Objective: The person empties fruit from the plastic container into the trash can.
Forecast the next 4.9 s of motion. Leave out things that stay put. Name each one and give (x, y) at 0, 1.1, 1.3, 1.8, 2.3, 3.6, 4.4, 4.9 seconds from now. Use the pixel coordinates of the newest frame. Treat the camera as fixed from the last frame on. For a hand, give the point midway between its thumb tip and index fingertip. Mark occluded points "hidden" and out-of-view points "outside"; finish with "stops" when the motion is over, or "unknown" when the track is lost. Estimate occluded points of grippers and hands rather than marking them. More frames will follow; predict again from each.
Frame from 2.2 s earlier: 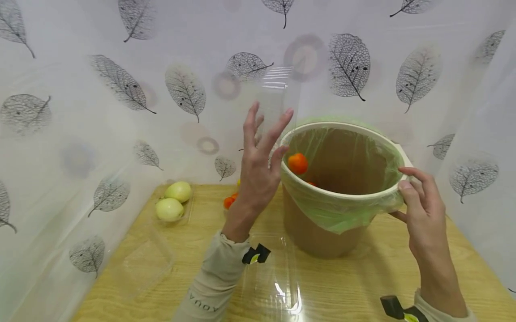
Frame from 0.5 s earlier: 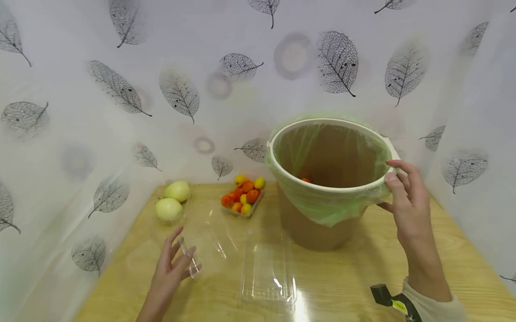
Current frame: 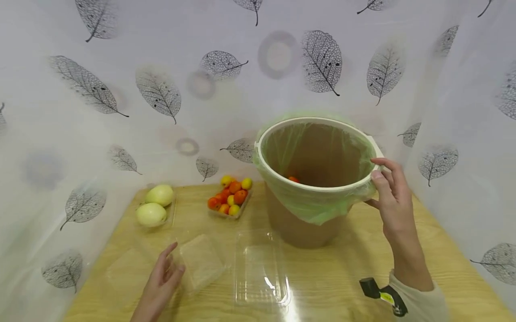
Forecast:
clear plastic container: (202, 261) (189, 257) stops
small clear plastic container: (231, 203) (231, 203) (231, 203) (228, 203) (223, 197) (196, 176) (189, 166) (191, 142)
bunch of small orange, red and yellow fruit: (231, 197) (231, 197) (231, 197) (229, 197) (225, 191) (198, 168) (192, 159) (193, 132)
left hand: (180, 253) (205, 185) (211, 190) (218, 193) (214, 186) (188, 173) (181, 168) (187, 139)

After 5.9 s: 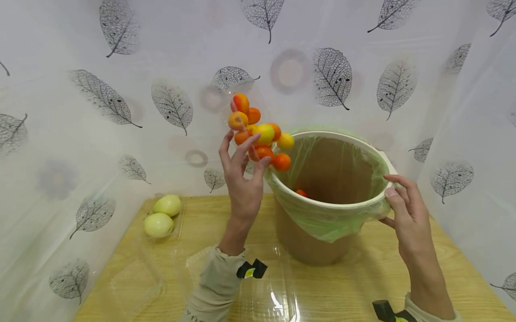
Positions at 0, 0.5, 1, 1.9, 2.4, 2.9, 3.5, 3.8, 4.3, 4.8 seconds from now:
small clear plastic container: (253, 125) (256, 128) (255, 126) (215, 185) (235, 209) (243, 216) stops
bunch of small orange, red and yellow fruit: (259, 134) (273, 151) (308, 191) (314, 195) stops
left hand: (264, 147) (271, 152) (275, 154) (212, 181) (226, 200) (236, 208) (217, 197) (190, 195) (153, 203) (145, 220)

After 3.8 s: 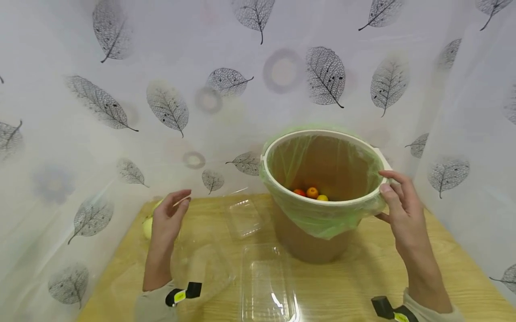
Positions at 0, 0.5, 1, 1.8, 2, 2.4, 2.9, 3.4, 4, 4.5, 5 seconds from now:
clear plastic container: (161, 223) (161, 223) (163, 224) (170, 222) (172, 221) (176, 221) (177, 219) (169, 214) (161, 195) (170, 184) (185, 164)
pair of large pale yellow-green fruit: (151, 221) (151, 221) (162, 217) (169, 216) (171, 214) (176, 214) (177, 213) (169, 207) (162, 187) (171, 174) (188, 154)
left hand: (186, 196) (150, 205) (143, 222) (152, 226) (154, 223) (157, 219) (161, 215) (153, 211) (143, 196) (150, 186) (169, 164)

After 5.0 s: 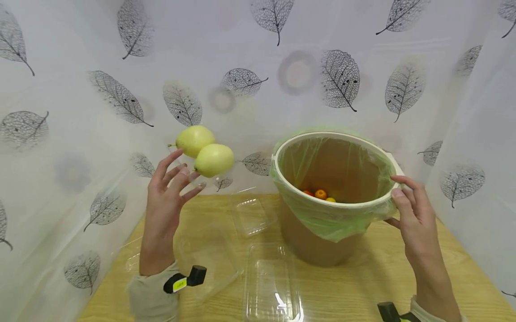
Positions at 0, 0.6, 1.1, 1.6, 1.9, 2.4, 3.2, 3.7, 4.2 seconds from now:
clear plastic container: (202, 161) (237, 138) (253, 129) (260, 127) (261, 126) (262, 124) (205, 153) (179, 180) (179, 212)
pair of large pale yellow-green fruit: (205, 151) (243, 130) (260, 126) (268, 124) (274, 124) (305, 165) (317, 192) stops
left hand: (185, 161) (231, 139) (257, 138) (270, 143) (276, 146) (278, 147) (209, 162) (173, 185) (174, 204)

